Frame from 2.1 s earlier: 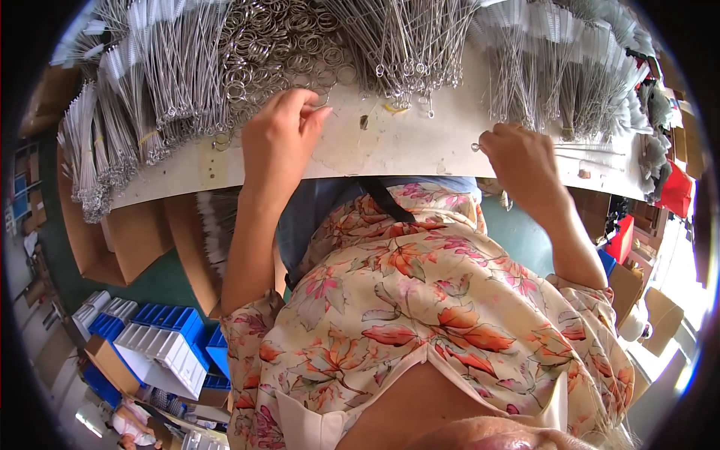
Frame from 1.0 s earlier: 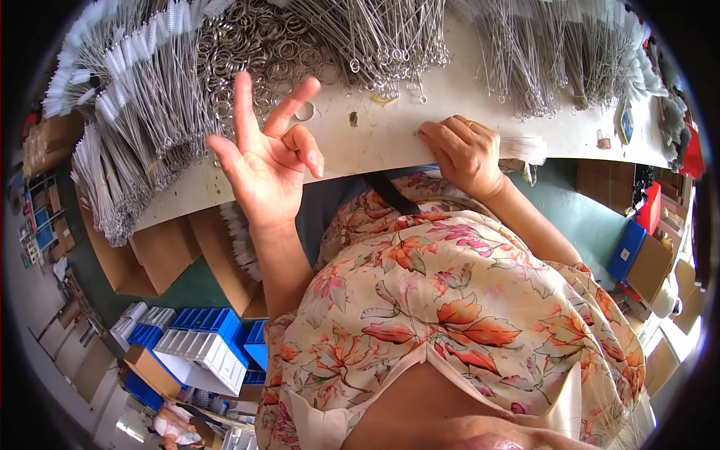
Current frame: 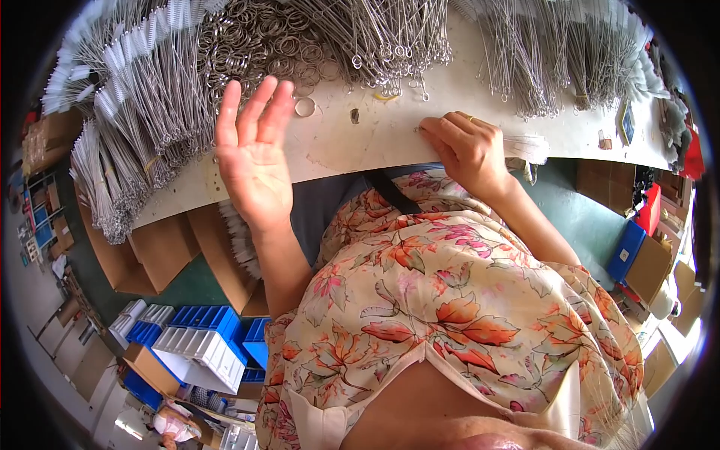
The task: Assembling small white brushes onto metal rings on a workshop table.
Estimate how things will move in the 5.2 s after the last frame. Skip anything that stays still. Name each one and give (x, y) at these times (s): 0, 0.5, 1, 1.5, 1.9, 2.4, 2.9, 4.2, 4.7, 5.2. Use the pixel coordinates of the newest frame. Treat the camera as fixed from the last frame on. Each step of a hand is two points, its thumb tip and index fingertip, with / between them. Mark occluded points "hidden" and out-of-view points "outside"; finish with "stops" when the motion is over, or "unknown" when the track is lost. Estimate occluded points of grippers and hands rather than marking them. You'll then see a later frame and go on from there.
metal split ring: (304, 107) (313, 115) (312, 148) (253, 167) (266, 146) (317, 146) hidden (319, 165) stops
bunch of white wire brushes: (506, 145) (468, 129) (453, 147) (229, 239) (204, 252) (414, 145) (426, 126) (458, 135) stops
left hand: (216, 150)/(232, 82) (316, 120)/(310, 126) (291, 141)/(301, 116) (260, 163)/(231, 127) (267, 150)/(242, 110) (214, 120)/(215, 99) (117, 148)/(120, 156) (130, 82)/(129, 87) (133, 110)/(139, 82) (164, 139)/(192, 130)
right hand: (429, 132)/(432, 130) (410, 124)/(401, 118) (358, 176)/(338, 172) (312, 183)/(305, 165) (282, 144)/(285, 145) (346, 147)/(330, 140) (361, 169)/(345, 163) outside (537, 3)/outside (631, 35)/(633, 37)

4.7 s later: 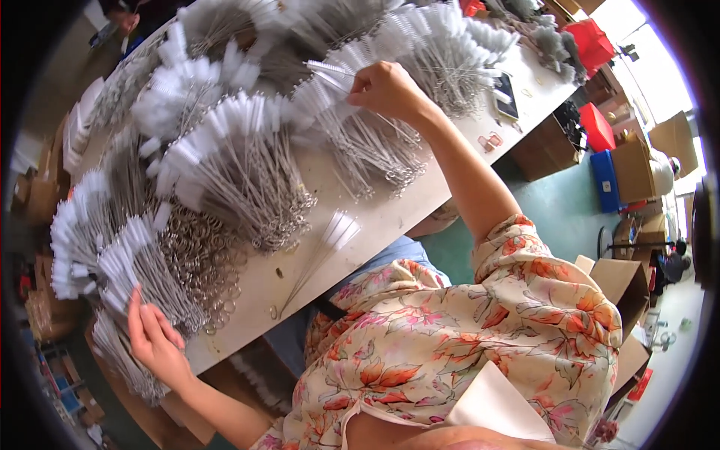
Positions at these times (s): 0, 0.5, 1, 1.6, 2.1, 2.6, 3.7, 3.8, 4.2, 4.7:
metal split ring: (273, 312) (273, 312) (273, 312) (273, 312) (273, 312) (273, 312) (246, 304) (243, 303) (218, 297) (202, 294)
bunch of white wire brushes: (316, 262) (316, 262) (316, 262) (316, 262) (316, 262) (316, 262) (273, 307) (270, 307) (248, 303) (237, 313)
bunch of thin white wire brushes: (343, 75) (466, 13) (422, 29) (316, 283) (279, 297) (457, 173) (296, 314) (292, 314) (219, 304) (236, 317)
left hand: (143, 306)/(138, 285) (169, 321)/(185, 311) (209, 274)/(219, 252) (309, 248)/(300, 240) (308, 344)/(255, 258) (270, 304)/(249, 299) (249, 318)/(237, 301) (248, 317)/(234, 299) (212, 319)/(182, 290) (188, 302)/(184, 281)
right hand: (361, 90)/(360, 87) (460, 23)/(464, 22) outside/(423, 1) (291, 182)/(267, 201) (285, 298)/(287, 300) (403, 212)/(399, 210) (277, 306)/(280, 310) (273, 305)/(276, 310) (221, 303)/(220, 297) (216, 302)/(215, 297)

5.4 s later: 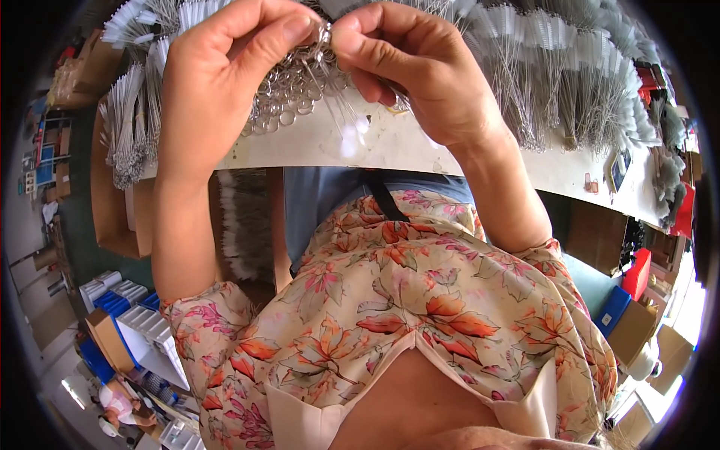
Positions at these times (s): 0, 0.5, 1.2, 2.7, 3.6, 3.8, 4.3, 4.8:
metal split ring: (323, 35) (305, 27) hidden outside hidden hidden hidden hidden
bunch of white wire brushes: (340, 103) (327, 83) (330, 74) (358, 62) (310, 143) (281, 131) (218, 174) (228, 248)
bunch of thin white wire brushes: (349, 101) (335, 84) (327, 78) (344, 71) (285, 168) (259, 157) (195, 204) (227, 249)
left hand: (295, 27)/(304, 21) outside (297, 99)/(294, 86) (308, 126)/(314, 128) (242, 159)/(229, 143) (252, 157)/(239, 139) (211, 199)/(179, 188) (250, 239)/(247, 223)
right hand: (340, 37)/(332, 49) (316, 37)/(325, 26) outside outside (203, 63)/(212, 55) (171, 84)/(184, 73) (155, 187)/(146, 176) (249, 180)/(229, 176)

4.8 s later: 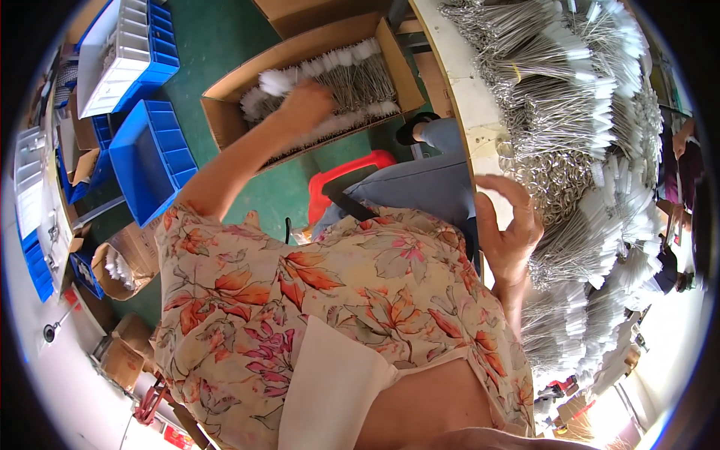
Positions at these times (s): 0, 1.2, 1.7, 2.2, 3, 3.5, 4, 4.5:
bunch of white wire brushes: hidden hidden (617, 91) (626, 80) (646, 117) (621, 131) (649, 243) (558, 283)
right hand: (481, 193)/(491, 178) (612, 268)/(613, 267) (610, 235)/(606, 236) (641, 277)/(642, 272) (630, 312)/(628, 309) (607, 274)/(607, 277) (655, 332)/(653, 320) (610, 283)/(608, 266)

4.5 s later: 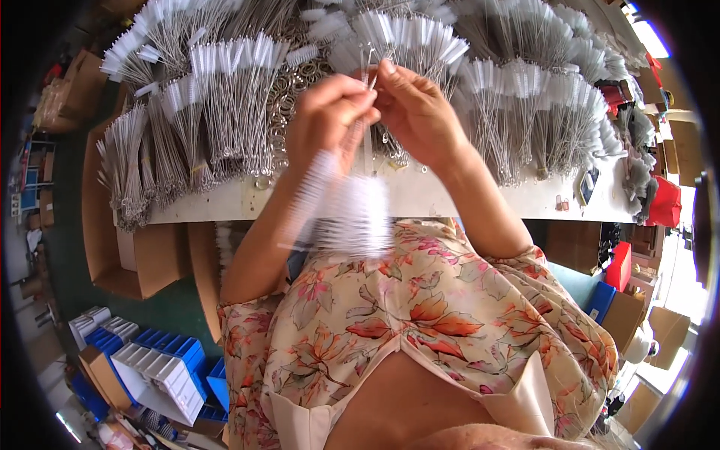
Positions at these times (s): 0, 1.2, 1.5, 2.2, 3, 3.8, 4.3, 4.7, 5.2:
metal split ring: hidden hidden hidden (327, 103) (305, 107) (303, 121) (311, 185) stops
bunch of white wire brushes: (358, 169) (481, 180) (471, 148) (434, 126) (309, 106) (319, 130) (390, 173) (383, 177) (383, 177)
bunch of thin white wire brushes: hidden hidden hidden hidden hidden hidden hidden (225, 40) (135, 143)
left hand: (373, 108)/(367, 96) (324, 81)/(321, 76) (322, 82)/(319, 77) (316, 95)/(319, 89) (297, 121)/(294, 85) (286, 125)/(290, 91) (247, 91)/(236, 97) (229, 67)/(230, 69) (149, 151)/(146, 158)
right hand: (393, 62)/(365, 72) (413, 178)/(410, 176) (394, 128)/(389, 126) (337, 122)/(335, 113) (317, 105)/(311, 113) (319, 109)/(314, 113) (332, 174)/(321, 174) (426, 59)/(430, 56) (524, 43)/(512, 55)

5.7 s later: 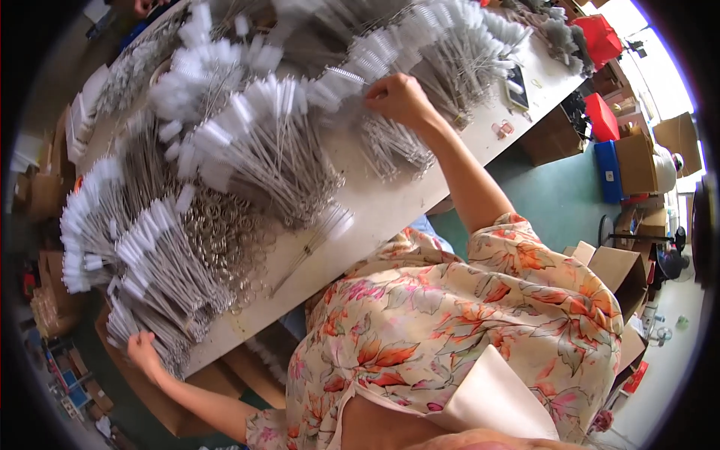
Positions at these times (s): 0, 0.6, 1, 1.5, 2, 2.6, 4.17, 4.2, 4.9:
metal split ring: (268, 292) (268, 292) hidden hidden hidden (264, 293) (170, 309) (173, 307) (184, 316)
bunch of white wire brushes: (312, 249) (312, 249) (312, 249) (312, 249) (312, 249) (312, 249) (194, 327) (194, 327) (205, 334)
bunch of thin white wire brushes: (129, 326) (121, 297) (187, 196) (267, 275) (230, 276) (434, 163) (193, 298) (197, 300) (215, 306)
left hand: (141, 331)/(144, 335) (129, 308)/(136, 296) (227, 213)/(226, 190) (260, 239)/(248, 229) (246, 314)/(191, 248) (268, 295)/(262, 298) (163, 297)/(153, 280) (164, 297)/(156, 281) (173, 306)/(178, 289)
right hand: (366, 102)/(370, 96) (450, 22)/(453, 21) (247, 101)/(231, 108) (221, 181)/(211, 197) (231, 273)/(233, 272) (385, 209)/(387, 204) (186, 296)/(183, 285) (187, 297)/(185, 285) (200, 299)/(200, 292)

